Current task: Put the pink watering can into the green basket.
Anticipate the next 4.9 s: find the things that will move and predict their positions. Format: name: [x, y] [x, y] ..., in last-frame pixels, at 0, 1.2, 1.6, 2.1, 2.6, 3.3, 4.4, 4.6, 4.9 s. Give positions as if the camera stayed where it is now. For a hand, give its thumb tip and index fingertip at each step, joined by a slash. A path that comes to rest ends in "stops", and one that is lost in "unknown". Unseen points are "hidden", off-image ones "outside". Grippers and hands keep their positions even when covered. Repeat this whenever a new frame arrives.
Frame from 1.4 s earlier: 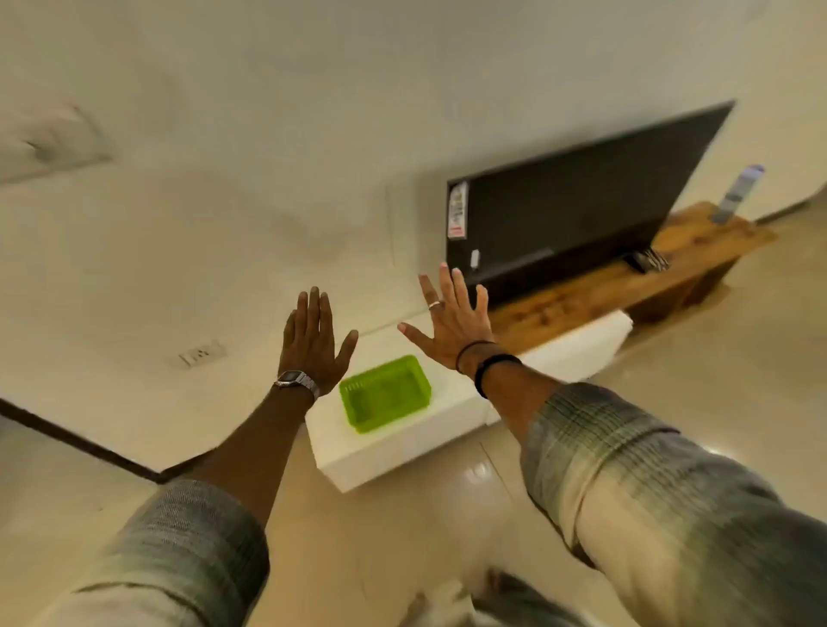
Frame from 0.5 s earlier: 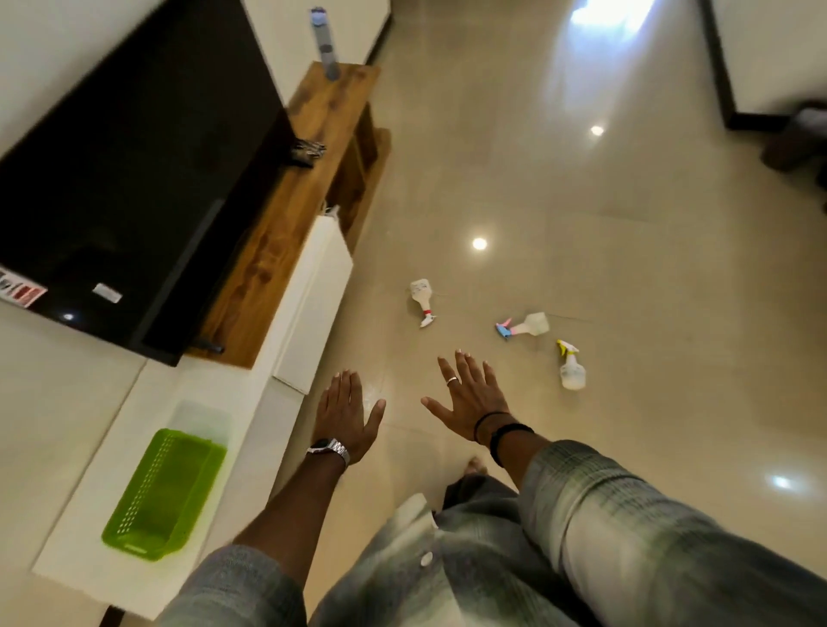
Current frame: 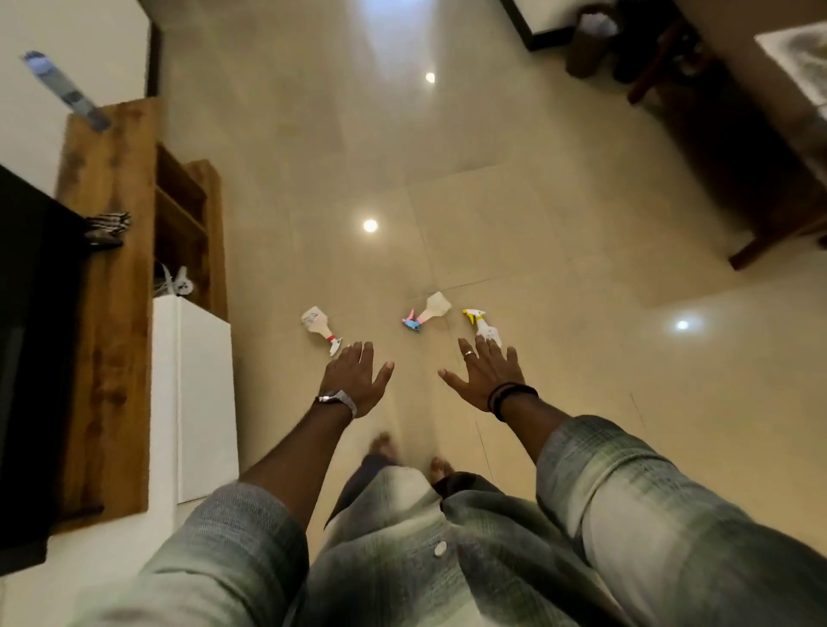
spray bottle with pink and blue nozzle: [429, 310] [429, 310] [426, 315] [413, 301] [401, 258] [332, 342] outside outside outside
left hand: [387, 363]/[368, 346] [409, 302]/[402, 298] [413, 317]/[407, 314] [411, 299]/[404, 303] [396, 256]/[401, 269] [321, 364]/[329, 361] outside outside outside
right hand: [444, 369]/[465, 338] [425, 303]/[432, 291] [440, 316]/[432, 300] [410, 301]/[426, 310] [396, 263]/[408, 280] [329, 363]/[342, 362] outside outside outside

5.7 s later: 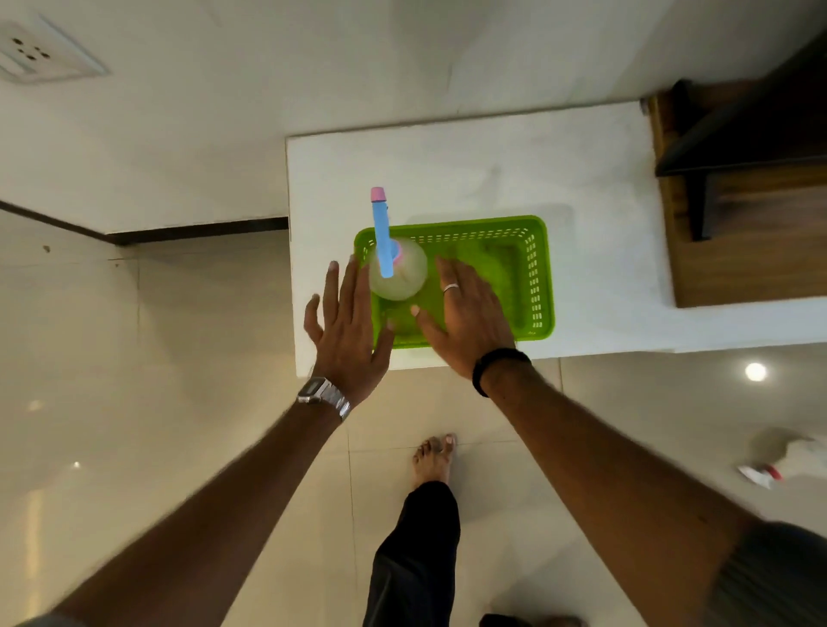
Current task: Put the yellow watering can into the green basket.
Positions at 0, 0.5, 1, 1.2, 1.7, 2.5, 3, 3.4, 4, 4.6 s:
left hand: [386, 330]/[363, 279] [533, 510]/[491, 455] outside outside outside outside outside outside outside unknown
right hand: [421, 312]/[444, 265] [605, 521]/[638, 459] outside outside outside outside outside outside outside unknown

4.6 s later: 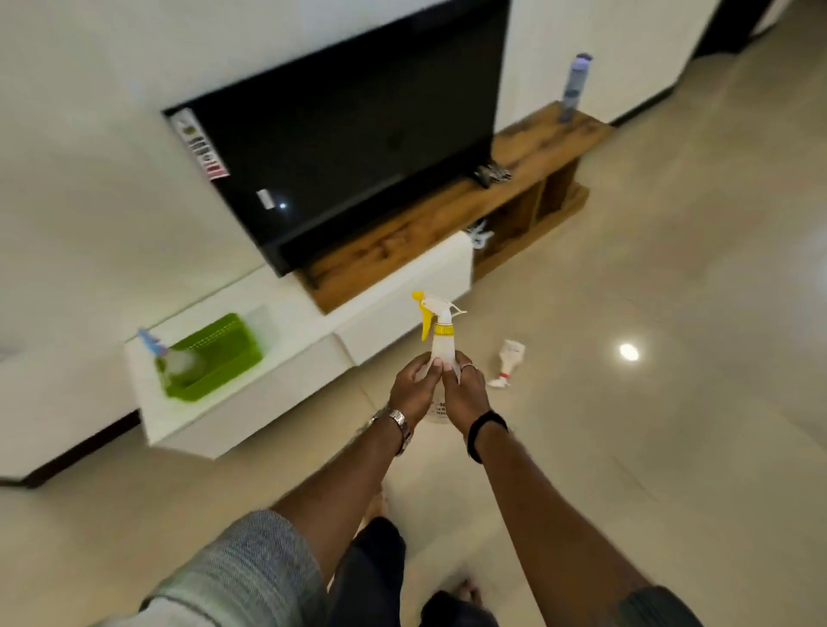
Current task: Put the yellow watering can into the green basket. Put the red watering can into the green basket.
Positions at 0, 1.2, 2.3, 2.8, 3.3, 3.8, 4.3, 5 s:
spray bottle with yellow trigger: [442, 358] [205, 342] [203, 350] stops
left hand: [431, 360]/[431, 355] [199, 355]/[186, 343] [203, 383]/[203, 373] [338, 405]/[334, 400] [476, 337]/[472, 317] [503, 321]/[492, 310] [505, 332]/[495, 336] [501, 328]/[504, 340]
right hand: [433, 361]/[431, 352] [187, 342]/[196, 335] [235, 351]/[241, 329] [409, 393]/[421, 369] [503, 367]/[520, 346] [517, 340]/[534, 329] [512, 339]/[528, 343] [507, 332]/[519, 337]

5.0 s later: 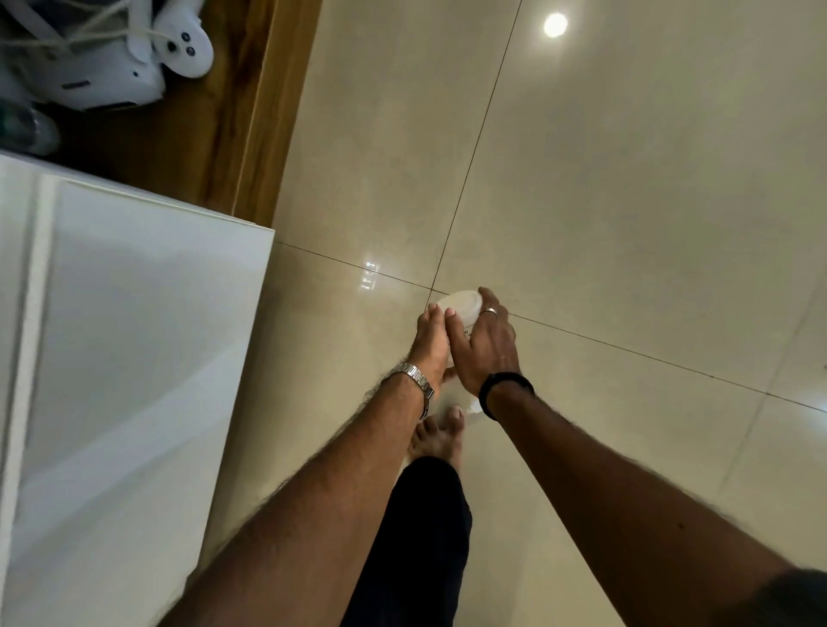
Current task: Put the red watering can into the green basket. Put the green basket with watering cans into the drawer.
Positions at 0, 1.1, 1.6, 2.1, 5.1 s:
spray bottle with red collar: [463, 331] hidden outside outside outside

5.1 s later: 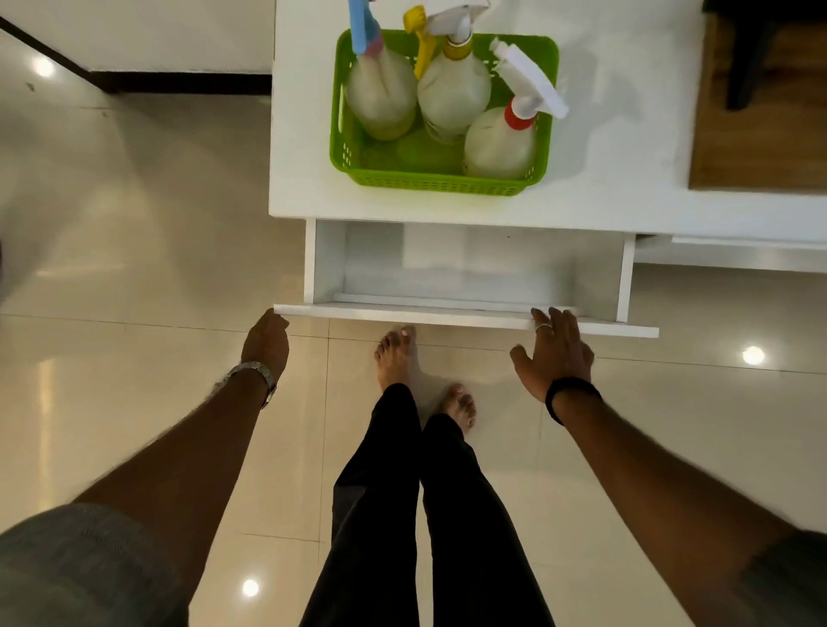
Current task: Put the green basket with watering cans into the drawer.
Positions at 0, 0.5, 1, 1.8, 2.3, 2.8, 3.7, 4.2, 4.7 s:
spray bottle with pink and blue nozzle: [379, 80] [379, 80] [379, 80] [379, 80] [379, 80] [346, 285] [365, 334] stops
spray bottle with yellow trigger: [454, 80] [454, 80] [454, 80] [454, 80] [454, 80] [417, 288] [411, 338] [404, 341] [404, 341]
spray bottle with red collar: [507, 132] [507, 132] [507, 132] [507, 132] [507, 132] [466, 339] [443, 372] [435, 373] [435, 373]
green plastic basket: [443, 114] [443, 114] [443, 114] [443, 114] [443, 121] [407, 312] [405, 353] [397, 354] [397, 354]
white drawer: [465, 278] [461, 308] [460, 342] [451, 340] stops
left hand: [274, 324]/[290, 319] [312, 376]/[288, 381] [297, 440]/[280, 426] [271, 42]/[309, 88] [284, 55]/[360, 111] [287, 305]/[326, 295] [342, 346]/[357, 348] [322, 346]/[340, 350] [329, 433]/[369, 460]
right hand: [520, 347]/[538, 312] [510, 416]/[535, 378] [499, 469]/[528, 430] [591, 106]/[579, 129] [605, 77]/[537, 114] [541, 302]/[486, 303] [487, 339]/[458, 355] [492, 350]/[480, 360] [466, 447]/[428, 466]

